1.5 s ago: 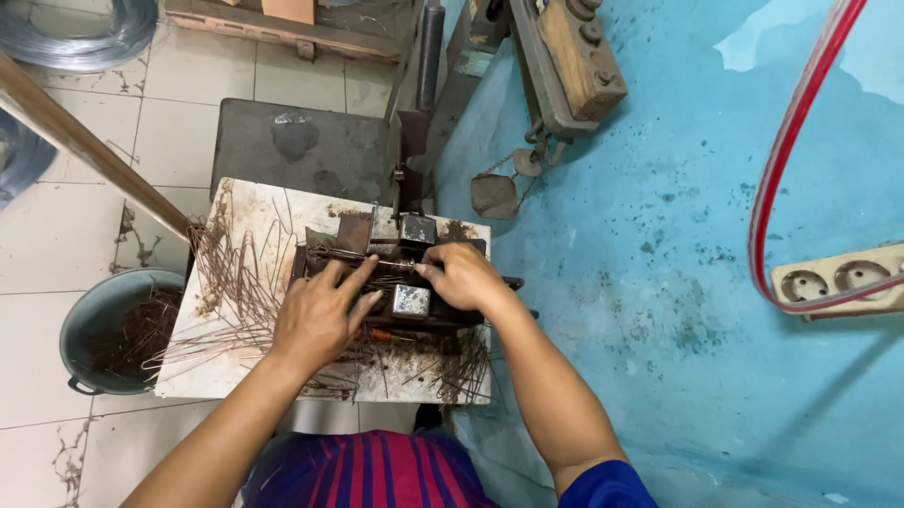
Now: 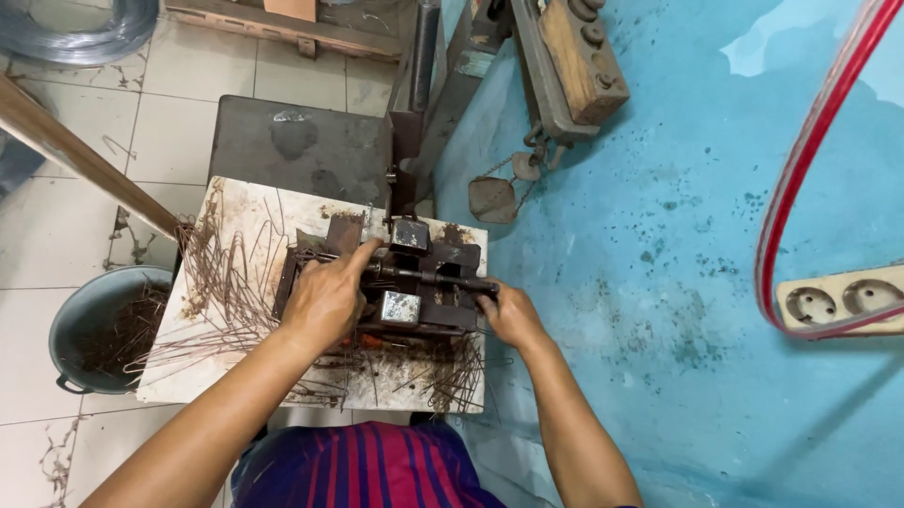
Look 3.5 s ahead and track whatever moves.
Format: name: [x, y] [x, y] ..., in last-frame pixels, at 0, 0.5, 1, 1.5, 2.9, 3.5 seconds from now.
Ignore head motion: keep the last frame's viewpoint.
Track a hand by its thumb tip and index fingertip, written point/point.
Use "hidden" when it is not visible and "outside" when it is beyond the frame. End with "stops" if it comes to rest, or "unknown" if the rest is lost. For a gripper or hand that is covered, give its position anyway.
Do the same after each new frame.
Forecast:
dark metal crank handle: [489, 289] [483, 303] [487, 335] [519, 253] [495, 327] [484, 308]
hinged metal press lever with black handle: [420, 82] [420, 82] [420, 82] [433, 232] [408, 305] [407, 300]
left hand: [353, 299]/[371, 249] [358, 298]/[372, 242] [406, 118]/[382, 76] [471, 227]/[463, 225] [441, 358]/[412, 369] [443, 357]/[416, 367]
right hand: [476, 296]/[474, 282] [474, 339]/[481, 315] [489, 399]/[483, 372] [547, 227]/[559, 209] [513, 397]/[511, 378] [479, 366]/[482, 353]

